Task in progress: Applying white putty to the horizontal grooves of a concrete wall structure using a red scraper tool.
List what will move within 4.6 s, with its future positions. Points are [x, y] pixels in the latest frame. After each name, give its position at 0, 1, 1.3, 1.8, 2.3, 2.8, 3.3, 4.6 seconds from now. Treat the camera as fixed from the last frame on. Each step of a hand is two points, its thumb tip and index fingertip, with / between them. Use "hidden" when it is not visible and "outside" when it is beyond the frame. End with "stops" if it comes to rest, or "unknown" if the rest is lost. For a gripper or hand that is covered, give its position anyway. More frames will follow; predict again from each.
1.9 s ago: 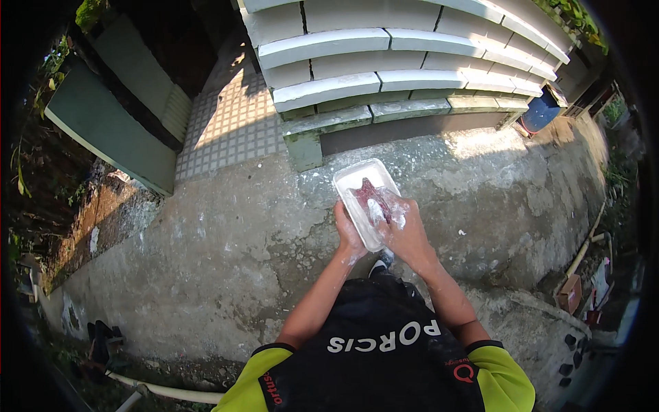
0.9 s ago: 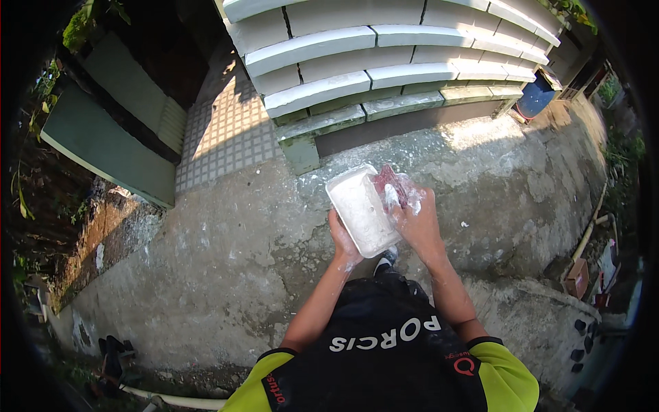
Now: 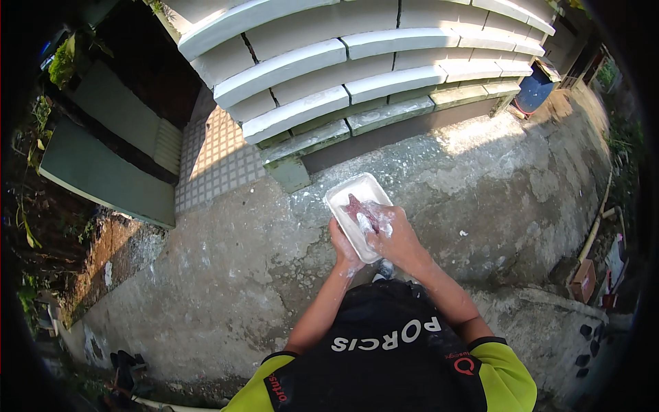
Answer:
white plastic putty tray: [361, 215] [366, 182] [342, 179] [310, 185] [311, 179] [335, 156] [340, 149] [311, 162]
red putty scraper: [359, 212] [369, 163] [357, 151] [319, 162] [296, 161] [322, 141] [333, 132] [321, 134]
left hand: [335, 214]/[357, 199] [340, 178]/[360, 165] [319, 173]/[342, 162] [287, 177]/[310, 169] [287, 176]/[309, 165] [311, 157]/[330, 145] [315, 155]/[330, 140] [288, 164]/[309, 149]
right hand: [373, 230]/[369, 213] [378, 188]/[376, 166] [365, 171]/[366, 155] [323, 179]/[322, 164] [302, 178]/[304, 164] [332, 154]/[329, 140] [345, 143]/[339, 130] [323, 151]/[318, 130]

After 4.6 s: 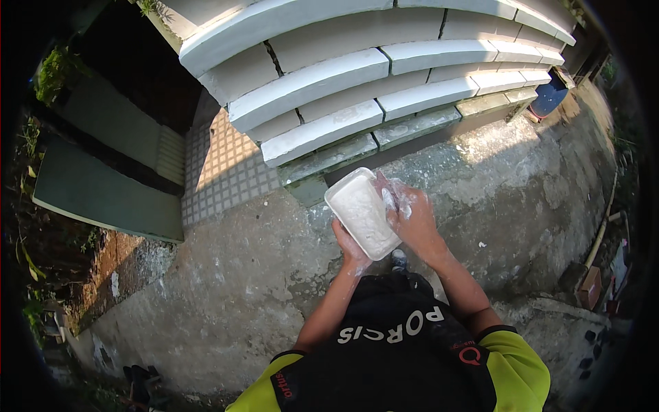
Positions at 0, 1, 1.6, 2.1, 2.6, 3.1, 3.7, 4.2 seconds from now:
red putty scraper: [385, 192] [358, 214] [351, 208] [352, 209] [367, 202] [357, 209] [349, 217] [359, 213]
left hand: [336, 215]/[359, 196] [336, 221]/[357, 201] [331, 220]/[350, 199] [334, 219]/[354, 201] [332, 221]/[353, 204] [335, 223]/[355, 206] [327, 225]/[344, 205] [330, 223]/[349, 203]
right hand: [388, 213]/[381, 186] [375, 228]/[364, 210] [369, 224]/[360, 203] [369, 224]/[359, 204] [378, 221]/[372, 205] [373, 228]/[363, 207] [364, 237]/[355, 219] [372, 234]/[365, 211]

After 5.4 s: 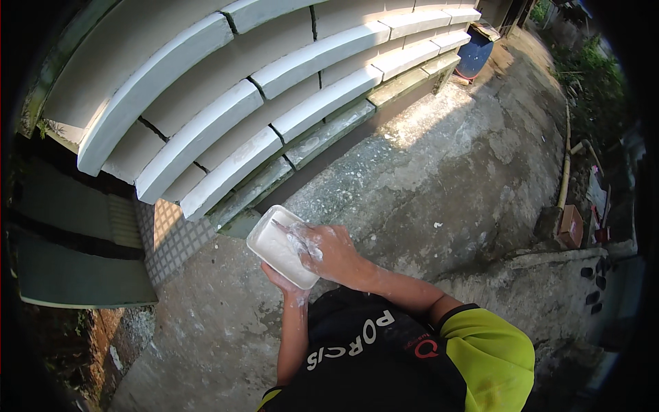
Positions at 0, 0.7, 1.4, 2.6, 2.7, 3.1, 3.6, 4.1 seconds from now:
white plastic putty tray: [286, 246] [296, 242] [280, 259] [253, 272] [253, 273] [261, 272] [258, 270] [263, 264]
red putty scraper: [290, 234] [285, 241] [282, 241] [246, 264] [248, 265] [251, 265] [255, 260] [255, 261]
left hand: [259, 258]/[276, 230] [272, 255]/[282, 230] [256, 267]/[270, 241] [232, 282]/[244, 256] [232, 282]/[244, 255] [237, 280]/[252, 258] [236, 278]/[250, 256] [239, 275]/[253, 252]
right hand: [303, 254]/[290, 230] [305, 258]/[294, 240] [297, 257]/[290, 236] [264, 283]/[258, 264] [263, 283]/[257, 264] [265, 277]/[261, 263] [269, 278]/[265, 263] [270, 284]/[266, 265]

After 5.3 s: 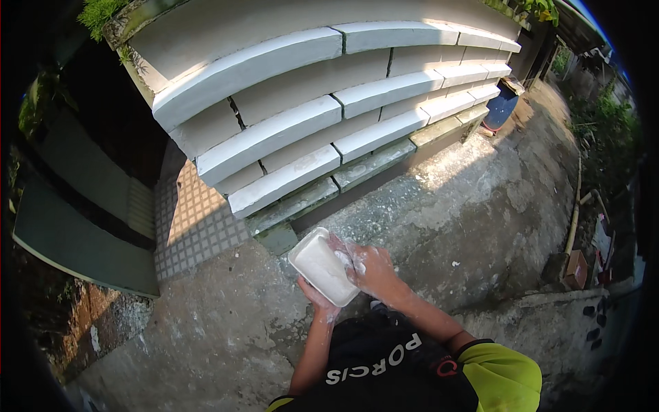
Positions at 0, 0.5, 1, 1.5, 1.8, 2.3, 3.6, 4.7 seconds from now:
white plastic putty tray: [325, 267] [336, 266] [337, 264] [336, 263] [338, 262] [336, 263] [333, 263] [358, 248]
red putty scraper: [340, 249] [348, 245] [333, 262] [326, 264] [330, 260] [327, 260] [341, 247] [373, 229]
left hand: [297, 274]/[315, 252] [306, 271]/[328, 251] [309, 269]/[327, 250] [307, 269]/[325, 253] [309, 269]/[328, 254] [309, 268]/[326, 254] [306, 268]/[325, 247] [331, 251]/[350, 234]
right hand: [347, 273]/[340, 247] [359, 265]/[353, 246] [349, 285]/[347, 262] [344, 289]/[340, 267] [344, 286]/[340, 264] [342, 282]/[337, 259] [357, 264]/[354, 247] [380, 247]/[376, 224]

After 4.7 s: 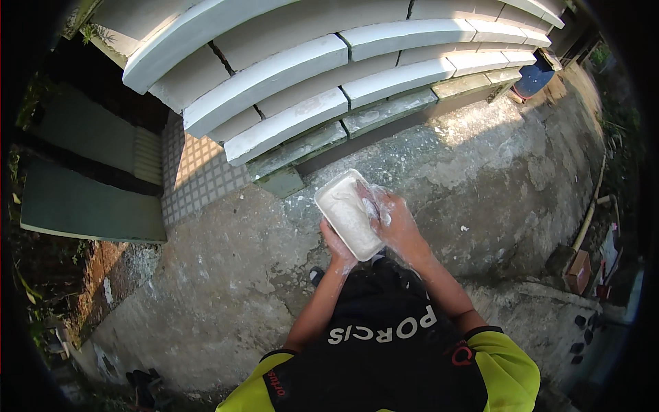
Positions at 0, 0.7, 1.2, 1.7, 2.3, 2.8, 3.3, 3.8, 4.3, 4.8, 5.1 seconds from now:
white plastic putty tray: [351, 214] [377, 191] [377, 179] [406, 145] [406, 155] [392, 172] [392, 167] [399, 162] [420, 145] [426, 147] [440, 137]
red putty scraper: [368, 199] [392, 167] [399, 161] [442, 122] [435, 82] [421, 60] [437, 59] [447, 56] [469, 55] [463, 94] [460, 112]
left hand: [321, 216]/[345, 197] [345, 192]/[366, 173] [346, 170]/[371, 159] [381, 137]/[398, 130] [387, 146]/[401, 145] [371, 161]/[390, 164] [372, 155]/[389, 159] [382, 152]/[399, 155] [407, 135]/[420, 141] [412, 135]/[423, 141] [422, 128]/[429, 130]
right hand: [373, 220]/[372, 193] [400, 166]/[397, 156] [407, 161]/[405, 152] [450, 126]/[446, 117] [438, 86]/[438, 82] [415, 73]/[417, 66] [427, 65]/[430, 60] [438, 63]/[438, 61] [458, 62]/[462, 58] [468, 99]/[468, 93] [467, 120]/[465, 109]

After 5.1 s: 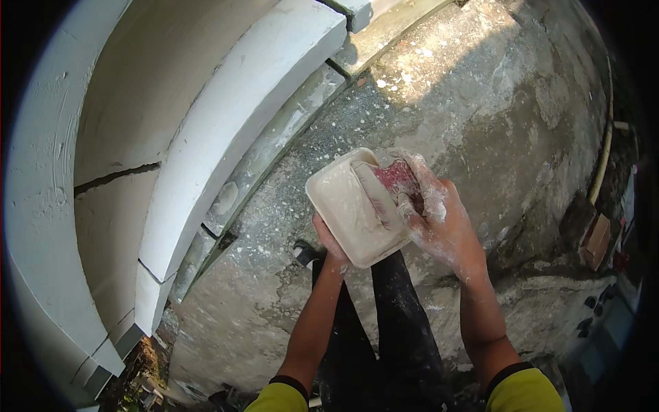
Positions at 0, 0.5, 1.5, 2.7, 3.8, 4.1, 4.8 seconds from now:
white plastic putty tray: [359, 207] [371, 191] [329, 222] [320, 265] [332, 264] [327, 263] [333, 266]
red putty scraper: [390, 185] [396, 182] outside outside outside outside outside
left hand: [310, 212]/[334, 190] [318, 193]/[347, 170] [287, 227]/[307, 206] [282, 265]/[309, 250] [289, 262]/[314, 245] [285, 263]/[310, 243] [290, 263]/[317, 244]
right hand: [411, 217]/[408, 163] [408, 179]/[403, 144] outside outside outside outside outside

